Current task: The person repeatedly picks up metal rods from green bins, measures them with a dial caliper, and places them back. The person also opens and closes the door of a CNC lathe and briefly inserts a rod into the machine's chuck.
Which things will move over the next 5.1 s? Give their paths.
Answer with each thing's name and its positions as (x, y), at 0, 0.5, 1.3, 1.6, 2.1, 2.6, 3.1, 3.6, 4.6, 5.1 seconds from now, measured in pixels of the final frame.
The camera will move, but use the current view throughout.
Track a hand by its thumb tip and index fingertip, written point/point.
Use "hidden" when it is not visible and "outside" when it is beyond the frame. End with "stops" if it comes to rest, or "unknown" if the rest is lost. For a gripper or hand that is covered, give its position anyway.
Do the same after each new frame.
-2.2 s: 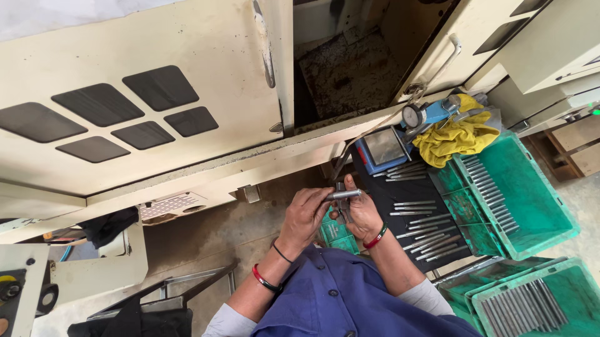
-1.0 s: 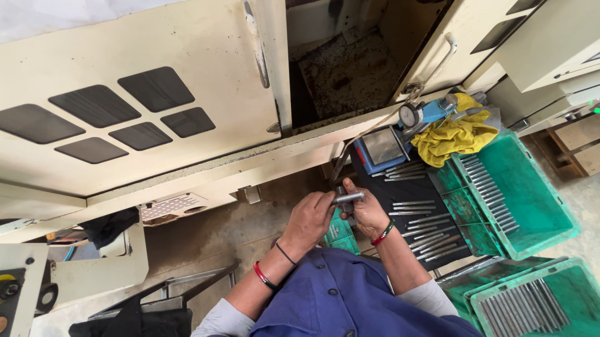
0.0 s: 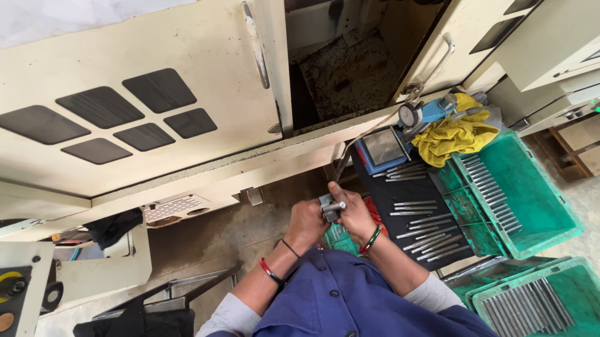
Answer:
machined steel rod: (333, 207) (332, 214) (351, 235) (354, 237) (341, 230) (342, 229) (341, 203) (360, 187) (380, 159) (384, 158)
square metal snap gauge: (329, 209) (329, 214) (342, 231) (342, 231) (380, 220) (417, 229) (422, 223) stops
left hand: (330, 216)/(328, 210) (328, 222)/(327, 219) (356, 246)/(340, 247) (357, 247)/(347, 249) (344, 232)/(337, 238) (351, 231)/(337, 240) (339, 216)/(341, 204) (347, 194)/(347, 194) (375, 165)/(375, 163) (378, 162)/(378, 160)
right hand: (334, 185)/(327, 205) (331, 192)/(328, 213) (338, 247)/(336, 229) (332, 222)/(345, 228) (382, 204)/(381, 214) (427, 227)/(421, 223) (360, 210)/(355, 209) (360, 185)/(363, 183) (378, 160)/(384, 155) (381, 157)/(386, 152)

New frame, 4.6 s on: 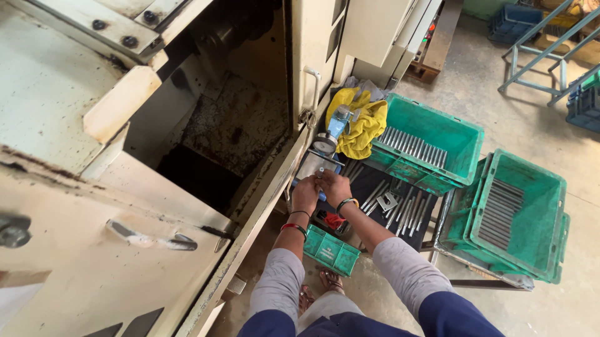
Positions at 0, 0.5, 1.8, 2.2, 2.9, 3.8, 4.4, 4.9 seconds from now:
machined steel rod: (319, 177) (320, 173) (318, 165) stops
left hand: (317, 183)/(316, 181) (317, 178)/(316, 176) (315, 170)/(315, 167) stops
right hand: (319, 180)/(319, 172) (319, 176)/(319, 169) (317, 168)/(320, 167) stops

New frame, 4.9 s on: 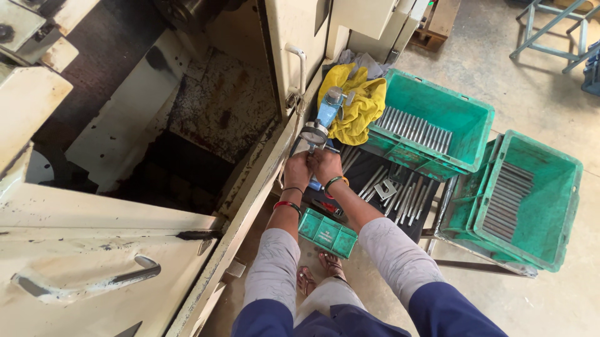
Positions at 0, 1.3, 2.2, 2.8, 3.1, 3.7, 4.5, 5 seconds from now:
machined steel rod: (311, 154) (312, 154) (311, 153) (310, 152) (311, 153) (338, 155) (427, 116) hidden
left hand: (310, 159)/(310, 155) (311, 159)/(311, 154) (311, 159)/(310, 154) (309, 159)/(309, 155) (309, 160)/(309, 157) (337, 166)/(336, 159) (417, 131)/(410, 128) (412, 127)/(408, 128)
right hand: (310, 158)/(313, 153) (311, 158)/(313, 153) (309, 158)/(311, 152) (309, 158)/(312, 154) (309, 159)/(313, 155) (337, 165)/(339, 157) (442, 124)/(439, 123) (442, 125)/(439, 125)

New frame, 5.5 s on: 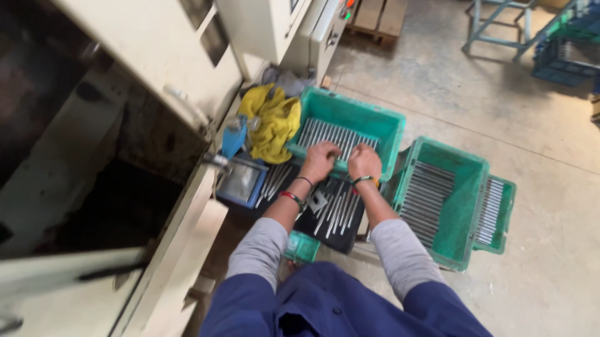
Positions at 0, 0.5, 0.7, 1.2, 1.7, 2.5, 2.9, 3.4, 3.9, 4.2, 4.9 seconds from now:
unmachined steel rod: hidden (309, 199) (309, 199) (289, 226) (238, 265) outside (15, 330) outside outside outside outside
left hand: (333, 153)/(338, 153) (300, 209)/(294, 200) (301, 208)/(296, 199) (289, 233)/(289, 235) (245, 280)/(246, 272) (79, 319)/(34, 313) (73, 285)/(39, 277) (71, 295)/(39, 283) (75, 294)/(64, 291) (65, 299)/(32, 299) (74, 290)/(34, 283)
right hand: (356, 149)/(356, 151) (357, 147)/(356, 148) (358, 147)/(357, 148) (350, 149)/(356, 143) (234, 255)/(240, 246) outside outside outside outside outside outside

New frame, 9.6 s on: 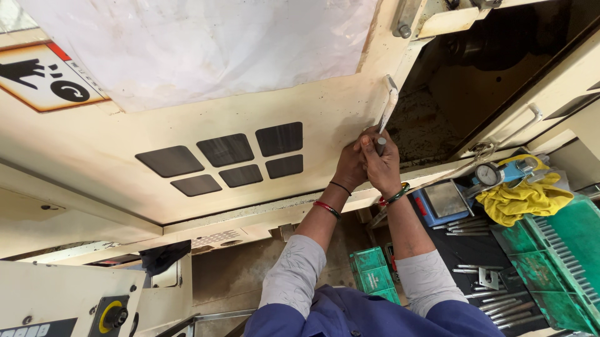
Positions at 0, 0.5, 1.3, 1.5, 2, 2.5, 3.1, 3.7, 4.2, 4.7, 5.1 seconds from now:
unmachined steel rod: (381, 146) (380, 146) (380, 146) (380, 147) (380, 147) (379, 146) (388, 148) (377, 153) (379, 156) (352, 166) (301, 161)
cream sliding lathe door: (219, 99) (219, 99) (219, 99) (219, 99) (219, 99) (219, 99) (219, 99) (234, 85) (236, 96) (193, 104) (102, 113)
left hand: (381, 156)/(378, 131) (381, 156)/(379, 133) (380, 154)/(375, 127) (381, 154)/(376, 127) (382, 158)/(380, 135) (379, 160)/(376, 146) (377, 158)/(378, 141) (379, 126)/(373, 117) (382, 111)/(383, 127) (349, 121)/(350, 141) (254, 145)/(262, 160)
right hand: (365, 138)/(361, 139) (365, 139)/(360, 140) (364, 139)/(359, 143) (364, 139)/(359, 142) (365, 139)/(360, 144) (364, 139)/(360, 143) (376, 142)/(380, 133) (367, 142)/(355, 139) (365, 151)/(365, 140) (338, 165)/(337, 151) (283, 158)/(276, 158)

